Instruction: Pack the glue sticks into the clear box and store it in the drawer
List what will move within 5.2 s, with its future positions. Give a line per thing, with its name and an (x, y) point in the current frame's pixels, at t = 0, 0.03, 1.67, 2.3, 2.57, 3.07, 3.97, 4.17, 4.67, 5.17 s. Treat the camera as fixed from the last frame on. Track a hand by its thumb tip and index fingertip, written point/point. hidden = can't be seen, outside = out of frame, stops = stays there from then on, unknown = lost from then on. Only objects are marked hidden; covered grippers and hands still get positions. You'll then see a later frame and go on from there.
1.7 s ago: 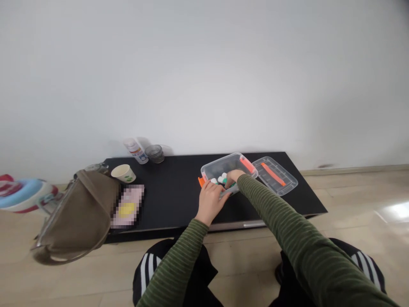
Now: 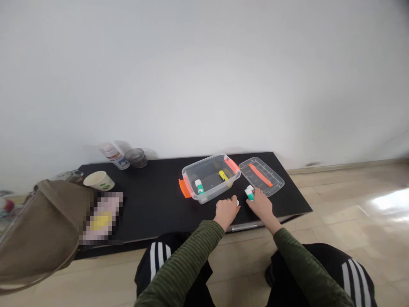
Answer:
green and white glue stick: (199, 187) (199, 187) hidden (235, 213) (247, 200) (241, 188) (239, 195) stops
yellow glue stick: (223, 176) (223, 176) hidden (231, 203) (235, 194) (242, 182) (241, 188) stops
white glue stick cap: (197, 182) (197, 182) hidden hidden hidden hidden (225, 202) stops
yellow glue stick cap: (221, 173) (221, 173) hidden (229, 201) (214, 194) hidden hidden hidden (223, 194) (223, 194)
left hand: (240, 208)/(235, 200) (239, 208)/(234, 201) (219, 208)/(218, 196) (232, 202)/(232, 204) (219, 196)/(218, 199) (223, 205)/(219, 202) (226, 207)/(226, 194) (226, 205)/(226, 192) (215, 186)/(220, 217) (224, 190)/(222, 207)

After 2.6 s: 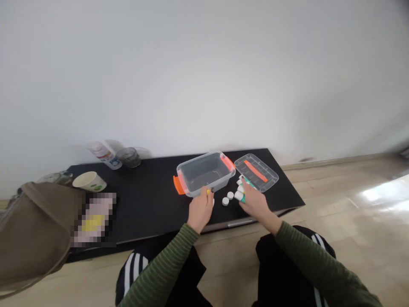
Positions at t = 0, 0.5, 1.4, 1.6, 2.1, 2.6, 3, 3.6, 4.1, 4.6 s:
green and white glue stick: (241, 197) (235, 185) (234, 193) (234, 193) (234, 193) (234, 193) (232, 191) (238, 195) (237, 204) (238, 206)
yellow glue stick: (230, 191) (236, 179) (235, 185) (236, 185) (241, 183) stops
white glue stick cap: hidden hidden (219, 200) (219, 198) (222, 198) (220, 198) (218, 198) (220, 191) (226, 197) (228, 199)
yellow glue stick cap: (208, 192) hidden hidden hidden (217, 192) stops
left hand: (213, 194)/(212, 197) (217, 203)/(214, 199) (221, 204)/(220, 192) (220, 203)/(221, 190) (208, 184)/(214, 214) (218, 188)/(217, 205) (219, 203)/(219, 197) (219, 192)/(219, 193) (226, 198)/(224, 196) (229, 201)/(226, 199)
right hand: (240, 200)/(240, 179) (236, 190)/(238, 176) (239, 190)/(236, 189) (239, 192)/(236, 190) (251, 185)/(256, 211) unknown

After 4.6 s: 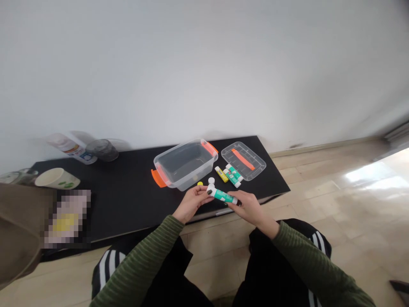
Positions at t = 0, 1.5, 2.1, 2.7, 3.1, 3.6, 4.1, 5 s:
green and white glue stick: (222, 196) (213, 186) stops
green and white glue stick: (232, 177) (230, 176) (229, 176) (216, 189) (216, 191) (215, 195) (221, 180) (216, 186)
white glue stick cap: (212, 190) (207, 177) stops
white glue stick cap: hidden (210, 186) (208, 182) (204, 183) (205, 184) (208, 186) (215, 173) (211, 177)
left hand: (212, 192)/(210, 190) (212, 190)/(209, 187) (210, 184)/(208, 180) (204, 181)/(204, 181) (206, 183)/(209, 181) (209, 184)/(213, 181) (206, 184)/(209, 178) (206, 186)/(206, 181)
right hand: (229, 204)/(226, 196) (234, 184)/(236, 181) (232, 184)/(235, 182) (225, 195)/(223, 187) (225, 197)/(221, 188) (221, 199)/(219, 203) (225, 186)/(229, 184) (235, 179)/(237, 176)

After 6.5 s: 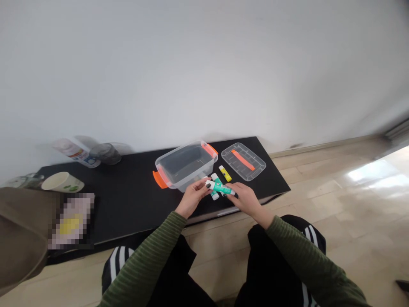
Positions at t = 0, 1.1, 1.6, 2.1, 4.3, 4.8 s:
green and white glue stick: (222, 189) (223, 180) stops
yellow glue stick: (226, 174) (226, 174) (227, 172) (222, 177) (172, 167) (174, 183)
white glue stick cap: (210, 184) (218, 175) stops
yellow glue stick cap: hidden (203, 188) (203, 189) (204, 184) (172, 160) hidden
left hand: (210, 185)/(212, 179) (202, 191)/(205, 187) (203, 191)/(205, 189) (203, 183)/(203, 184) unknown
right hand: (228, 195)/(225, 187) (226, 187)/(229, 184) (229, 176)/(232, 174) (227, 183)/(226, 179) (181, 172)/(184, 170) unknown

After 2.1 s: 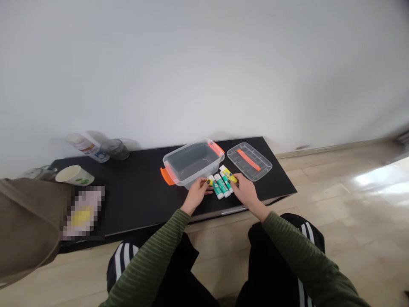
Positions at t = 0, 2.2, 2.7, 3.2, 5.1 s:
yellow glue stick: (229, 176) (185, 163) (186, 178) (187, 191) hidden
yellow glue stick cap: (210, 182) (179, 157) hidden hidden hidden
right hand: (232, 182)/(232, 178) (189, 170)/(191, 167) unknown

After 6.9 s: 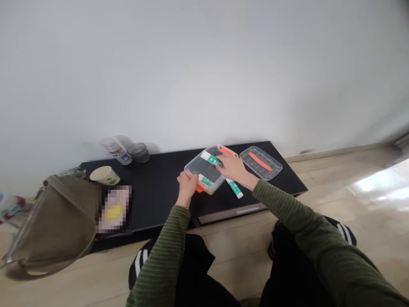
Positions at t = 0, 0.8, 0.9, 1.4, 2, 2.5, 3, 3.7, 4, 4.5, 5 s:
clear plastic box with orange latches: (211, 169) (212, 169) (212, 169) (211, 169) (217, 170) (235, 178) (237, 178) stops
clear lid with orange handle: (261, 162) (261, 162) (261, 162) (261, 162) (261, 162) (261, 162) (261, 162) (260, 162) (263, 162) (260, 151) (237, 172)
green and white glue stick: (235, 188) (233, 186) (233, 185) (232, 184) (256, 172) (239, 175) (236, 182) (240, 180) (245, 179) (247, 179) (249, 178)
green and white glue stick: (206, 181) (206, 182) (206, 182) (206, 181) (209, 181) (225, 186) stops
green and white glue stick: (212, 159) (209, 175) (208, 177) (209, 177) (214, 177) (231, 184) stops
yellow glue stick: hidden hidden hidden hidden (206, 184) (219, 188) (220, 188) (220, 188) stops
white glue stick cap: hidden hidden hidden (229, 179) (255, 165) (235, 170) (233, 176) (236, 175) (240, 174) hidden hidden
white glue stick cap: hidden hidden hidden (201, 177) (205, 176) (222, 180) (222, 180) (222, 179) (223, 180) hidden hidden
white glue stick cap: (204, 155) (204, 171) (204, 173) (204, 172) (210, 172) (228, 178) (228, 178) (228, 178) (228, 178) hidden hidden
left hand: (196, 176)/(191, 175) (196, 177)/(191, 175) (196, 177)/(191, 175) (196, 176)/(191, 175) (200, 174)/(196, 171) (214, 176)/(214, 172) stops

